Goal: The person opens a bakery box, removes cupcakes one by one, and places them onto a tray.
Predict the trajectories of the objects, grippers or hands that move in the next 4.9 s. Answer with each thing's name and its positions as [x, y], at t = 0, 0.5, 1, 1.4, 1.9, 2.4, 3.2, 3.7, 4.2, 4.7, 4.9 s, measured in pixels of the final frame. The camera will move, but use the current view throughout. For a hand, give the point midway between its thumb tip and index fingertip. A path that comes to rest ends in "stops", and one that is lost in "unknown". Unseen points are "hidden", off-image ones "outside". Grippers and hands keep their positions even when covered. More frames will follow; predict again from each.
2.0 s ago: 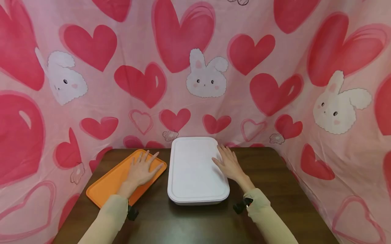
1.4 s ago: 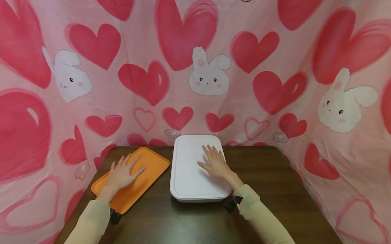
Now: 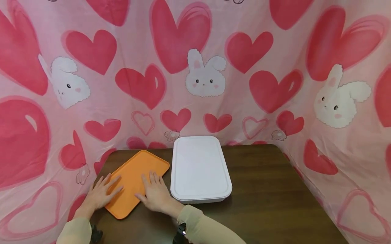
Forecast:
orange plastic tray: [133, 183] [133, 183] [135, 182] [136, 182] [135, 178] [139, 178] [141, 178] [140, 178] stops
left hand: [119, 184] [118, 186] [118, 187] [120, 187] [120, 186] [125, 188] [129, 188] [129, 189] unknown
right hand: [138, 185] [134, 194] [141, 195] [138, 198] [143, 192] [152, 187] [148, 191] [150, 189] [152, 187] [151, 190] [148, 193]

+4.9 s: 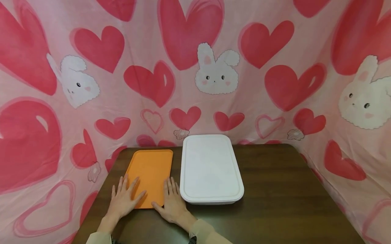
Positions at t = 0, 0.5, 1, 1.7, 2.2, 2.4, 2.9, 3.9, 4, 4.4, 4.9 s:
left hand: [140, 186] [141, 175] [152, 172] [175, 165] unknown
right hand: [157, 193] [148, 191] [172, 171] [213, 161] [224, 158] unknown

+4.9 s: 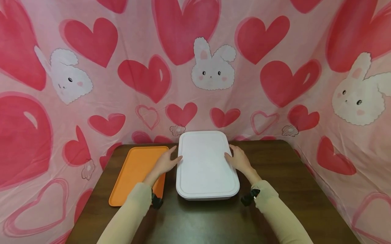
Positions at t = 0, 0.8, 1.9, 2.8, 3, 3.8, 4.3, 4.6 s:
white box lid: [206, 163] [206, 162] [201, 160] [217, 161] [221, 162] [235, 164] [244, 166] [247, 166]
left hand: [178, 152] [180, 156] [173, 153] [187, 153] [191, 153] [206, 154] [215, 154] [219, 156]
right hand: [228, 150] [230, 155] [227, 151] [242, 153] [246, 154] [260, 156] [268, 159] [269, 158]

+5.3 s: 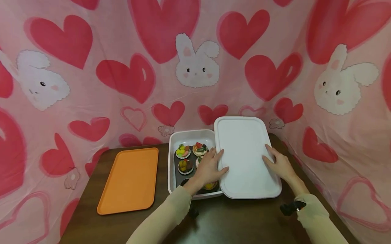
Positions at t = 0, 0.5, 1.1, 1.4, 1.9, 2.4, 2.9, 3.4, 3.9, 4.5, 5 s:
white box lid: [246, 157] [257, 160] [255, 161] [255, 165] stops
left hand: [226, 160] [238, 167] [240, 169] [242, 172] [242, 175] [242, 176] [243, 169] [234, 163] [208, 161] [187, 152] [186, 150]
right hand: [267, 151] [279, 154] [272, 156] [272, 159] [270, 161] [270, 161] [269, 161] [257, 155] [239, 156] [222, 169] [218, 176]

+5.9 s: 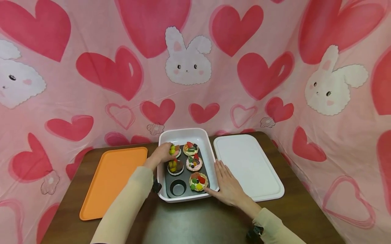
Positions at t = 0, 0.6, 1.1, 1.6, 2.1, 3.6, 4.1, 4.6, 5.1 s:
cupcake with yellow-green fruit and brown wafer: [173, 151] [174, 151] [174, 151] [174, 149] [173, 147] [164, 145] [154, 151] [145, 154] [140, 156]
left hand: [174, 154] [174, 154] [174, 154] [174, 153] [173, 150] [164, 144] [154, 150] [142, 155] [138, 155]

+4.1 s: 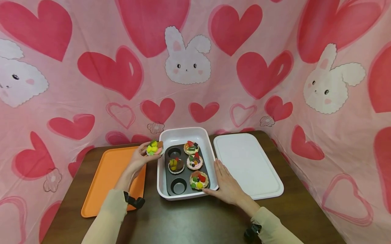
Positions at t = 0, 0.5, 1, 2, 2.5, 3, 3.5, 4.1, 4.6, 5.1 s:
cupcake with yellow-green fruit and brown wafer: [155, 149] [146, 153] [140, 154] [136, 151] stops
left hand: [154, 149] [143, 154] [139, 153] [134, 150] [132, 150] [133, 150] [133, 149] [133, 151] [133, 152] [129, 151]

